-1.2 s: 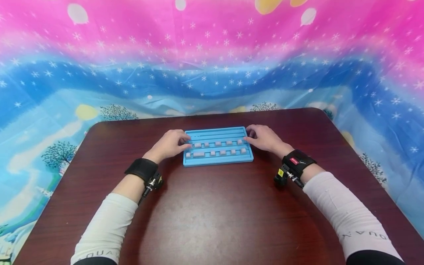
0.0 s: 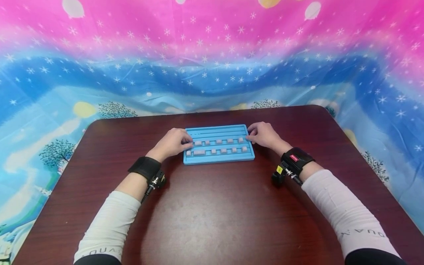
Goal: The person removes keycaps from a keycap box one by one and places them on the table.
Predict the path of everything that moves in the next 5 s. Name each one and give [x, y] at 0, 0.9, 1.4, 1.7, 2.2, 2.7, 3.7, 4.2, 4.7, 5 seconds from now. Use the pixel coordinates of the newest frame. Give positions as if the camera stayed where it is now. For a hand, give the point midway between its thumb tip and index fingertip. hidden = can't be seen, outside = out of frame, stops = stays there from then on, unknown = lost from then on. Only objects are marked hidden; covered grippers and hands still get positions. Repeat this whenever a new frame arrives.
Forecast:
small grey keycap: [191, 143] [189, 140] [187, 133] [184, 129] [181, 124] [179, 119] [180, 121] [180, 124] stops
left hand: [195, 145] [194, 140] [190, 134] [187, 130] [185, 124] [182, 119] [183, 120] [182, 123] stops

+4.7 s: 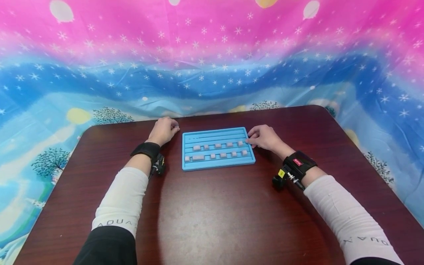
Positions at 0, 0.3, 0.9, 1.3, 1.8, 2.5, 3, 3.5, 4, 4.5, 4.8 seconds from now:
left hand: [180, 127] [180, 128] [178, 124] [183, 123] [191, 131] [199, 144] [201, 147] stops

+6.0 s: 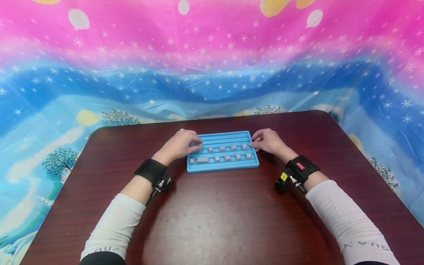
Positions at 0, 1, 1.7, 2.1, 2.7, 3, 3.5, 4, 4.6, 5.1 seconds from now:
wide grey keycap: [199, 144] [189, 134] [186, 132] [184, 132] [183, 134] stops
left hand: [204, 146] [194, 136] [191, 133] [189, 133] [188, 134] stops

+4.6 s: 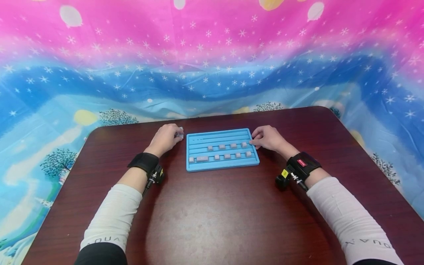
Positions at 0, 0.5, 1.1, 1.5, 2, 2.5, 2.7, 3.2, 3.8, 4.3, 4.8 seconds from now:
left hand: [184, 136] [184, 136] [183, 133] [189, 134] [199, 139] [209, 145] [212, 146] [216, 149] stops

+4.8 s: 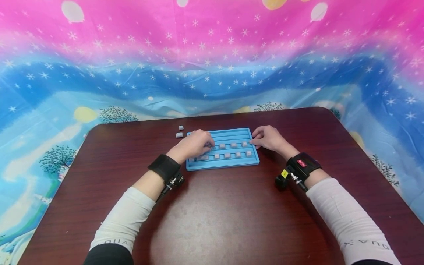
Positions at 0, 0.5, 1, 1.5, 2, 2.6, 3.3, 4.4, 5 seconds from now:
small grey keycap: [210, 146] [208, 145] [202, 143] [195, 142] [187, 140] [181, 137] [178, 137] [179, 141] [179, 142]
left hand: [216, 148] [213, 147] [207, 146] [199, 144] [192, 141] [185, 138] stops

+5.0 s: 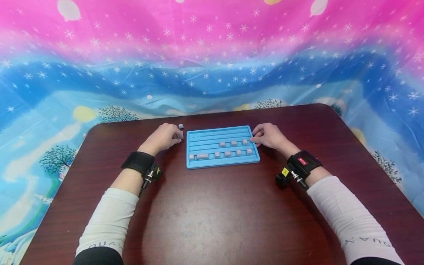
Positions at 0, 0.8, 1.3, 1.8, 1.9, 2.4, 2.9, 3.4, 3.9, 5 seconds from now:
left hand: [183, 139] [183, 139] [185, 133] [197, 134] [200, 135] [213, 137] [223, 140] [228, 142] stops

